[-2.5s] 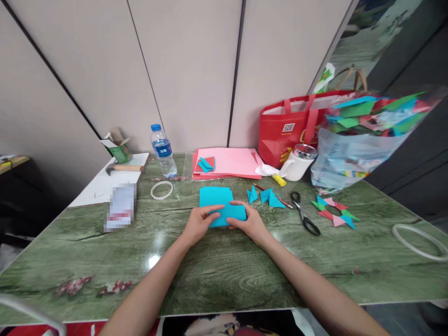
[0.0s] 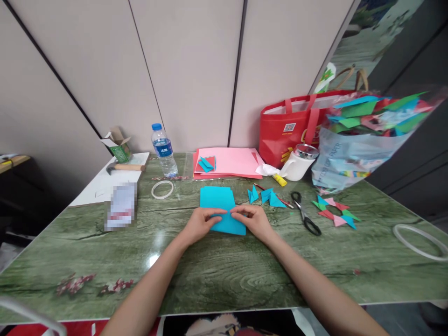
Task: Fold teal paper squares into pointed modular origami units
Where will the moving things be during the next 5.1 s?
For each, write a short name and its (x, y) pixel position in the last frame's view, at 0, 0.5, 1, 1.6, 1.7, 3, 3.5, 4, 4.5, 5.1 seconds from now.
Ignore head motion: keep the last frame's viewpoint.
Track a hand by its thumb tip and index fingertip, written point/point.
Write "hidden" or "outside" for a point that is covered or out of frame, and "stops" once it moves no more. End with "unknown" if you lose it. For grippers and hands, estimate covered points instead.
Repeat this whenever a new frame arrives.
teal paper square: (228, 223) (229, 217) (229, 218) (230, 216) (230, 216) (231, 220) (226, 211) (219, 208) (228, 213) (227, 205)
left hand: (222, 219)/(228, 213) (226, 219)/(219, 201) (232, 224)/(228, 220) (226, 214)/(220, 219) (226, 213)/(220, 219) (230, 225)/(233, 218) (226, 221)/(227, 213) (219, 212)/(218, 205) (224, 219)/(224, 209) (224, 212)/(221, 202)
right hand: (232, 215)/(230, 211) (235, 211)/(232, 209) (235, 211)/(233, 209) (237, 209)/(235, 206) (238, 209)/(236, 206) (234, 213)/(234, 206) (230, 220)/(234, 200) (243, 204)/(247, 193) (230, 215)/(233, 201) (235, 210)/(228, 205)

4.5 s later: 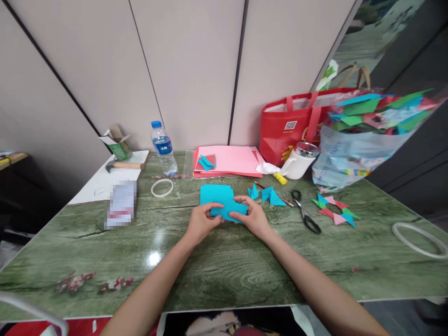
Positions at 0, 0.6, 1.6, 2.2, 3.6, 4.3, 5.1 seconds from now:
right hand: (231, 214)/(234, 200) (236, 209)/(229, 204) (235, 210)/(232, 207) (231, 223)/(230, 216) (234, 211)/(232, 205) stops

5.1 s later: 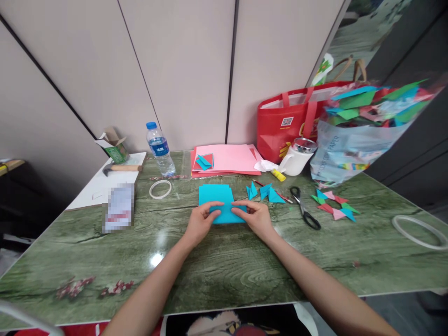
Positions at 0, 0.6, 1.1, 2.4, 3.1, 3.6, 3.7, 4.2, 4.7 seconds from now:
left hand: (222, 212)/(224, 207) (221, 213)/(225, 209) (223, 215)/(226, 211) (230, 221)/(226, 218) (227, 219)/(226, 199) (222, 215)/(228, 212) (220, 212)/(225, 209) (219, 211)/(224, 207) (217, 209)/(221, 203)
right hand: (233, 211)/(233, 206) (234, 211)/(232, 207) (232, 212)/(231, 210) (233, 209)/(233, 209) (231, 214)/(231, 215) (230, 215)/(232, 202) (230, 219)/(233, 197) (228, 218)/(231, 208) (231, 216)/(232, 210)

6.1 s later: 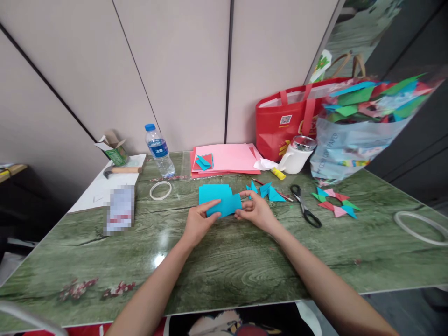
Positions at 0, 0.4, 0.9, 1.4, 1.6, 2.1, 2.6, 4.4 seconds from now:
teal paper square: (224, 206) (220, 209) (225, 214) (232, 202) (225, 199) (222, 205) (225, 203) (226, 201)
left hand: (221, 214)/(221, 202) (219, 216)/(220, 200) (218, 220)/(225, 201) (202, 197)/(202, 191) (220, 207)/(218, 201) (225, 212)/(220, 198) (216, 205)/(211, 188) unknown
right hand: (236, 212)/(240, 197) (237, 203)/(238, 194) (231, 215)/(231, 209) (240, 202)/(239, 200) (237, 203)/(233, 201) (227, 220)/(224, 204) (236, 204)/(234, 200) (229, 215)/(230, 204)

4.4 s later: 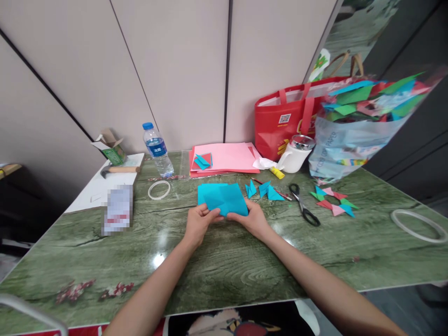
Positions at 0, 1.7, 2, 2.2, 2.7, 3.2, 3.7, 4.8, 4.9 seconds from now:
right hand: (228, 215)/(229, 204) (228, 216)/(231, 197) (229, 216)/(229, 200) (226, 216)/(229, 203) (229, 212)/(232, 203) (236, 204)/(232, 202) (232, 214)/(221, 208) (229, 211)/(233, 209) (229, 211)/(232, 210)

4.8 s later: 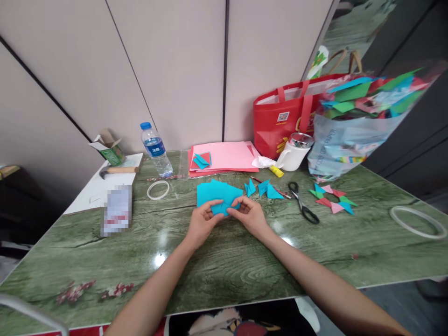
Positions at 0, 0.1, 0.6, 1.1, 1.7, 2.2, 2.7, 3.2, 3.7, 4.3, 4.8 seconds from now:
teal paper square: (224, 199) (224, 199) (224, 200) (224, 199) (222, 197) (219, 197) (225, 208) (221, 204) (224, 203) stops
left hand: (226, 216)/(223, 202) (226, 216)/(223, 203) (223, 212)/(225, 204) (226, 217)/(227, 212) (225, 216)/(225, 210) (221, 214)/(219, 206) (216, 216)/(219, 211) (213, 205)/(214, 196) (219, 211)/(220, 200) (224, 216)/(222, 200) (224, 216)/(224, 203)
right hand: (228, 210)/(232, 209) (228, 210)/(231, 209) (228, 210)/(226, 208) (228, 211)/(226, 208) (230, 212)/(233, 202) (239, 202)/(241, 194) (236, 205)/(233, 203) (230, 211)/(223, 206) (225, 216)/(226, 214) (226, 212)/(230, 210) (227, 211)/(228, 210)

